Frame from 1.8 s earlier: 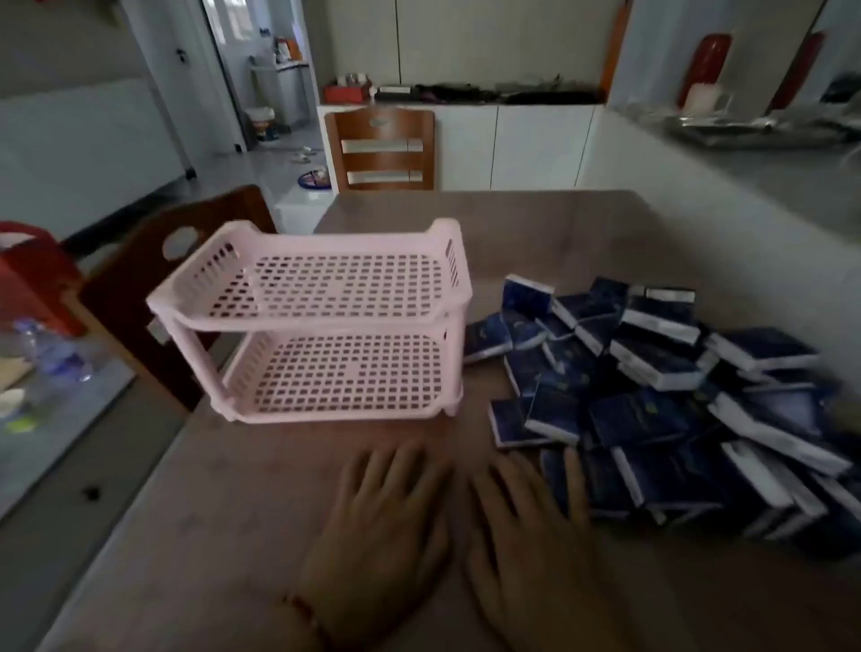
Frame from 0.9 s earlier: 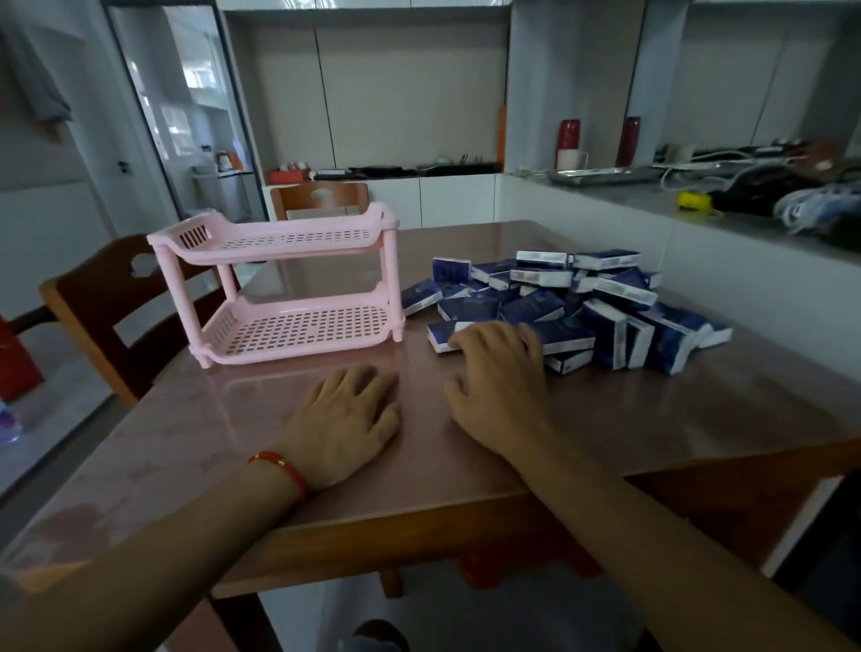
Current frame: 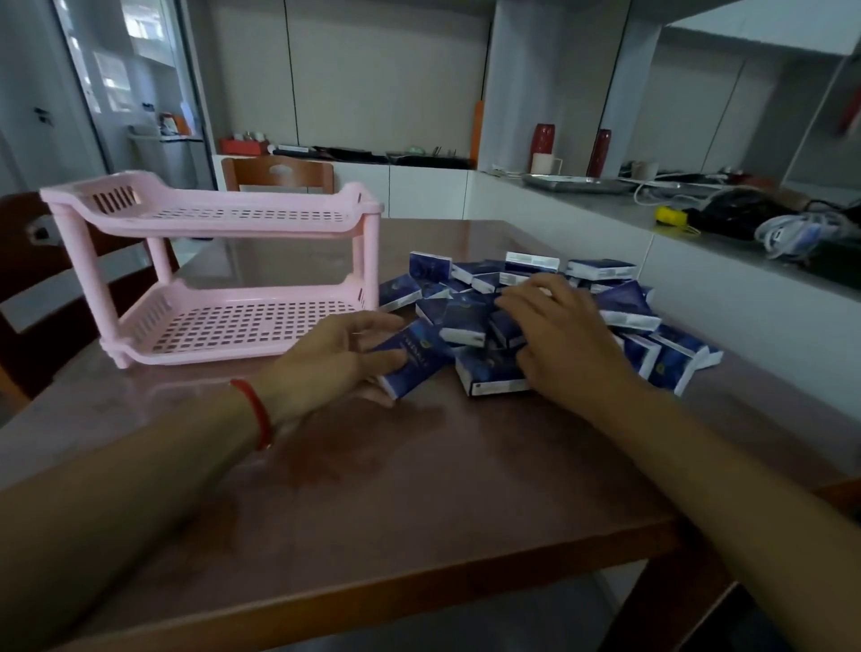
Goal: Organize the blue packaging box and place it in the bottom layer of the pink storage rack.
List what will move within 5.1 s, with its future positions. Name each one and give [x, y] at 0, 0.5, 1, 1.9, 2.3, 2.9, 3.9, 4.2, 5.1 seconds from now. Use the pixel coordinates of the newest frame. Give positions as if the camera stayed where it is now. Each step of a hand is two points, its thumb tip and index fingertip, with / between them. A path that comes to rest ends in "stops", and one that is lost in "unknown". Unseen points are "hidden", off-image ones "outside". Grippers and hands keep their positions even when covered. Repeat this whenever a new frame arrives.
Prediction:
blue packaging box: [410, 358] [396, 351] [355, 338] [323, 291] [330, 296] [330, 296] [316, 285] stops
blue packaging box: [510, 324] [527, 302] [379, 284] [319, 271] [329, 276] [329, 274] [323, 271] stops
blue packaging box: [465, 320] [465, 320] [465, 320] [465, 320] [465, 320] [465, 320] [459, 317] [399, 324] [394, 352]
blue packaging box: [491, 371] [491, 371] [491, 371] [491, 371] [491, 371] [491, 371] [491, 371] [491, 371] [449, 376]
left hand: [403, 358]/[411, 330] [384, 352]/[393, 316] [347, 354]/[349, 307] [318, 296]/[325, 257] [322, 305]/[334, 265] [326, 307]/[328, 255] [391, 360]/[411, 344] [405, 343]/[405, 320] [378, 373]/[413, 333]
right hand: [519, 344]/[499, 300] [525, 334]/[508, 275] [358, 358]/[316, 294] [366, 321]/[377, 284] [361, 331]/[373, 276] [362, 329]/[373, 273] [450, 345]/[444, 284] [388, 371]/[384, 283] [476, 349]/[452, 360]

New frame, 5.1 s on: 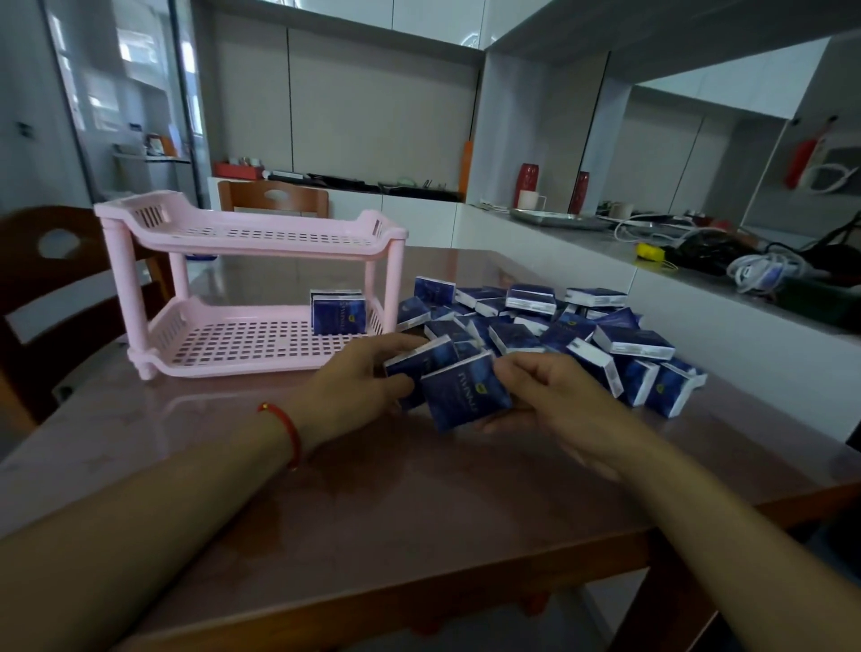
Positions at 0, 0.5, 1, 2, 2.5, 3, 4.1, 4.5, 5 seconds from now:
blue packaging box: [420, 367] [412, 360] [353, 324] [339, 303] stops
blue packaging box: [465, 391] [411, 388] [361, 357] [339, 329] [342, 328] [348, 328] [355, 314] stops
blue packaging box: hidden hidden hidden [515, 338] [515, 338] [515, 338] [430, 352] [388, 369] [377, 365]
blue packaging box: [441, 362] [441, 362] [441, 362] hidden hidden hidden hidden [448, 359] [472, 353]
left hand: [401, 387]/[433, 350] [412, 408]/[427, 348] [354, 365]/[364, 324] [333, 338]/[332, 293] [344, 345]/[324, 297] [353, 345]/[332, 296] [413, 363]/[401, 319] [371, 379]/[372, 349] [363, 375]/[360, 347]
right hand: [497, 365]/[473, 375] [441, 385]/[451, 325] [409, 318]/[409, 306] [386, 326]/[392, 320] [386, 325]/[392, 319] [387, 325]/[393, 318] [423, 331]/[405, 329] [459, 360]/[440, 335] [476, 322]/[462, 342]

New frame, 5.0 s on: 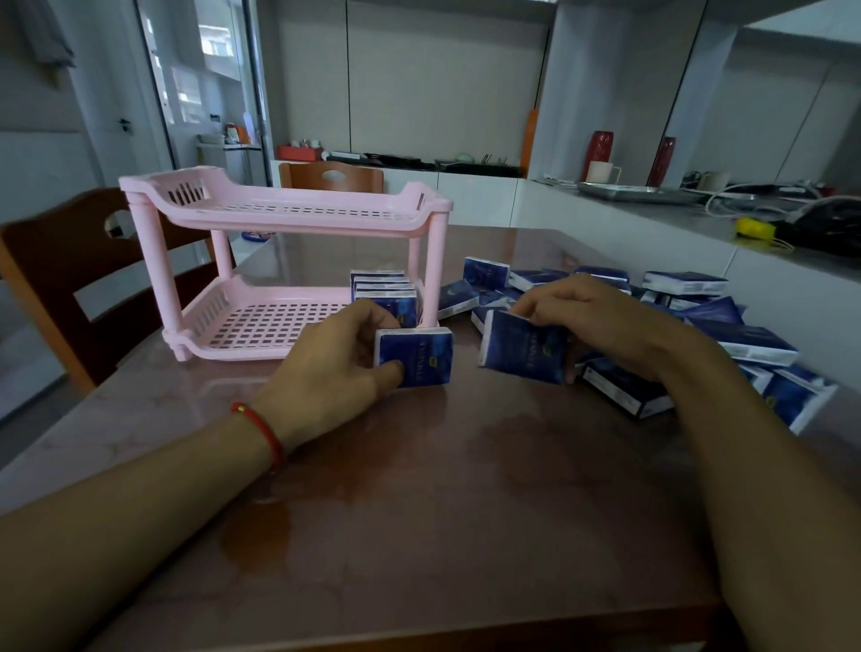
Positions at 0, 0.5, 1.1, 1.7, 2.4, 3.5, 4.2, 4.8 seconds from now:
blue packaging box: [413, 358] [420, 343] [415, 318] [370, 291] [384, 300] stops
blue packaging box: [525, 347] [445, 379] [415, 353] [369, 318] [383, 324] [379, 323] stops
left hand: [397, 368]/[394, 337] [431, 403]/[415, 348] [402, 366]/[401, 316] [362, 330]/[351, 291] [369, 343]/[348, 286] [352, 241]/[397, 283] [350, 244]/[395, 286] [331, 245]/[355, 265]
right hand: [530, 311]/[512, 334] [448, 355]/[455, 326] [424, 351]/[429, 313] [480, 307]/[472, 302] [448, 331]/[444, 298] [396, 322]/[408, 291] [379, 325]/[385, 286] [399, 307]/[440, 267]

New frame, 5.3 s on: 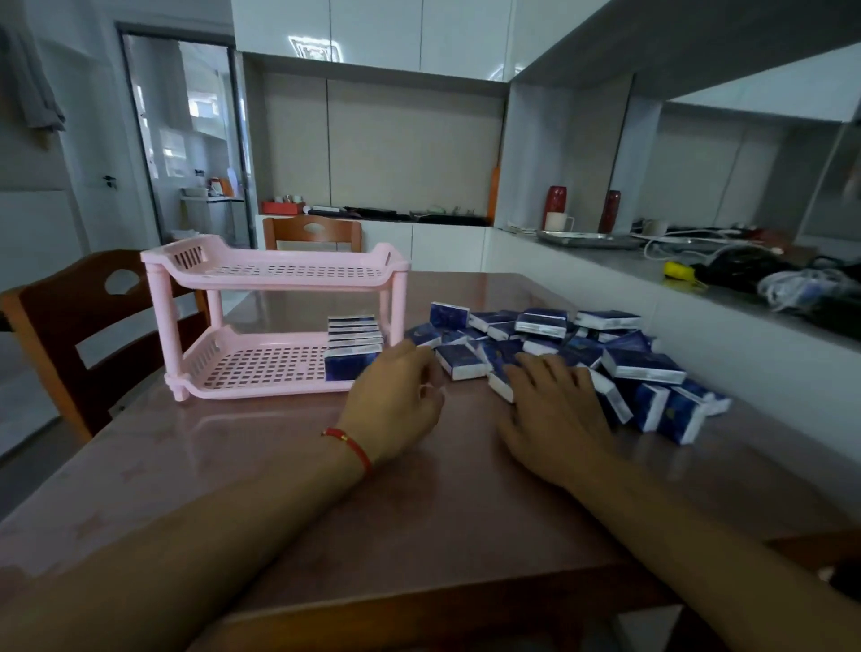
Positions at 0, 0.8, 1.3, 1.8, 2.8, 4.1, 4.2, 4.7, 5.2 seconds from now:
blue packaging box: [504, 383] [478, 407] [429, 381] [446, 380] [405, 359] [306, 318] [308, 318] [310, 317] hidden
blue packaging box: [555, 402] [539, 400] [514, 400] [471, 408] [412, 386] [308, 338] [309, 337] [311, 338] hidden
left hand: [431, 384]/[435, 382] [503, 433]/[494, 387] [417, 395]/[411, 346] [446, 418]/[450, 367] [420, 404]/[429, 343] [308, 338]/[308, 307] [307, 343]/[306, 306] [306, 351]/[306, 304] [345, 341]/[339, 330]
right hand: [498, 406]/[505, 366] [534, 401]/[531, 381] [524, 384]/[521, 357] [493, 386]/[474, 355] [431, 395]/[430, 345] [382, 358]/[390, 340] stops

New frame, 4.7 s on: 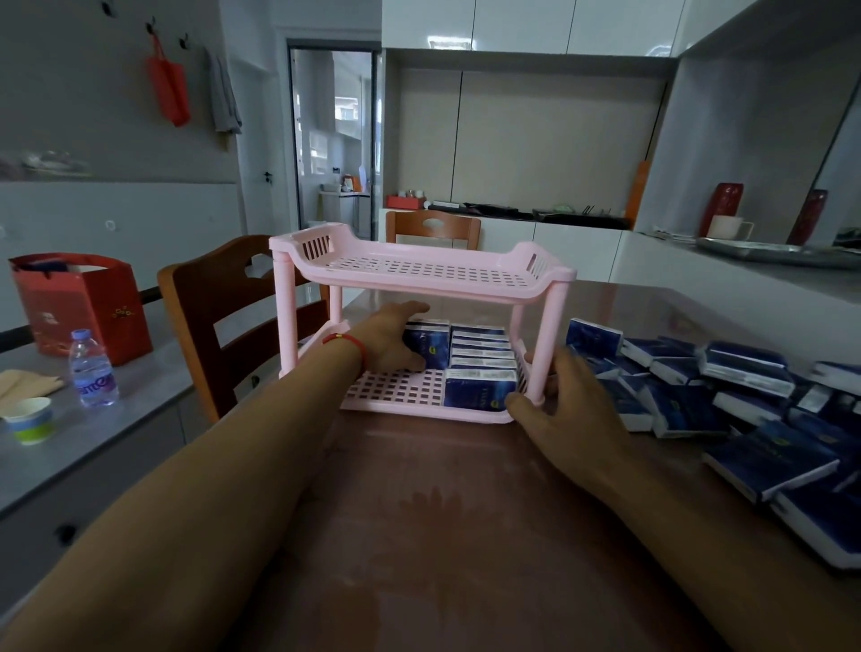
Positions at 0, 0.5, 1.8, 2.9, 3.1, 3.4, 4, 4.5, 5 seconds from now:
blue packaging box: [770, 461] [770, 461] [745, 461] [590, 445] [584, 441] [584, 440] [575, 422] [566, 411] [540, 405]
blue packaging box: [821, 522] [821, 522] hidden [720, 497] [701, 486] [743, 478] [630, 435] [561, 451] [530, 443]
left hand: [420, 362]/[425, 307] [474, 364]/[467, 347] [560, 457]/[594, 458] [582, 445]/[583, 411] [577, 441]/[576, 408] [577, 442]/[573, 406] [574, 431]/[586, 392] [570, 471]/[593, 377] [516, 454]/[539, 402]
right hand: [505, 394]/[527, 366] [513, 394]/[529, 365] [731, 460]/[790, 423] [709, 511]/[703, 461] [720, 482]/[710, 425] [793, 466]/[751, 429] [640, 452]/[643, 430] [584, 456]/[594, 392] [580, 456]/[582, 394]

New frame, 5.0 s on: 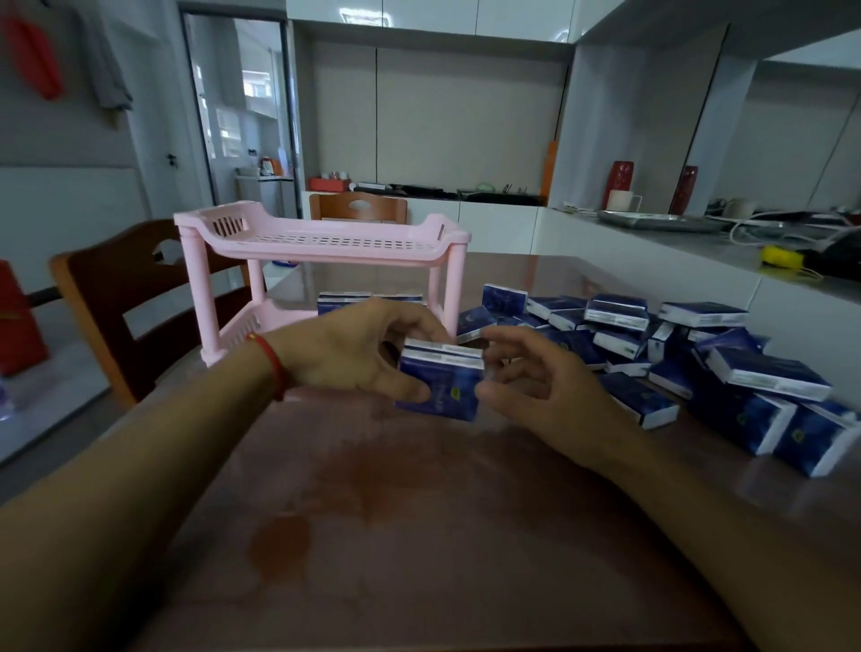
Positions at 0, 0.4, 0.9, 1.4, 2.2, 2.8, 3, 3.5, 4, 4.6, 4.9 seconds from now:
blue packaging box: [444, 348] [327, 322] [328, 294] [346, 305] stops
blue packaging box: [440, 383] [321, 352] [331, 320] [348, 330] stops
blue packaging box: [638, 399] [638, 399] [638, 399] [638, 399] [638, 399] [582, 383] [564, 378] [483, 372] [477, 376] [493, 380] [482, 392]
blue packaging box: hidden hidden hidden hidden hidden [573, 346] [573, 346] [552, 348] [550, 344] [501, 343] [483, 360]
left hand: [427, 392]/[445, 347] [303, 355]/[328, 324] [320, 330]/[319, 291] [343, 340]/[331, 281] [337, 329]/[323, 271] [473, 388]/[492, 380] [490, 383]/[496, 374] [468, 384]/[479, 340] [464, 389]/[478, 345] [501, 407]/[482, 350] [474, 418]/[483, 351]
right hand: [477, 386]/[479, 337] [485, 380]/[478, 355] [481, 386]/[473, 359] [478, 386]/[470, 362] [493, 385]/[483, 364] [583, 392]/[619, 354] [540, 390]/[562, 353] [563, 369]/[540, 312] [555, 323]/[551, 329] [506, 354]/[521, 361] [498, 390]/[497, 340]

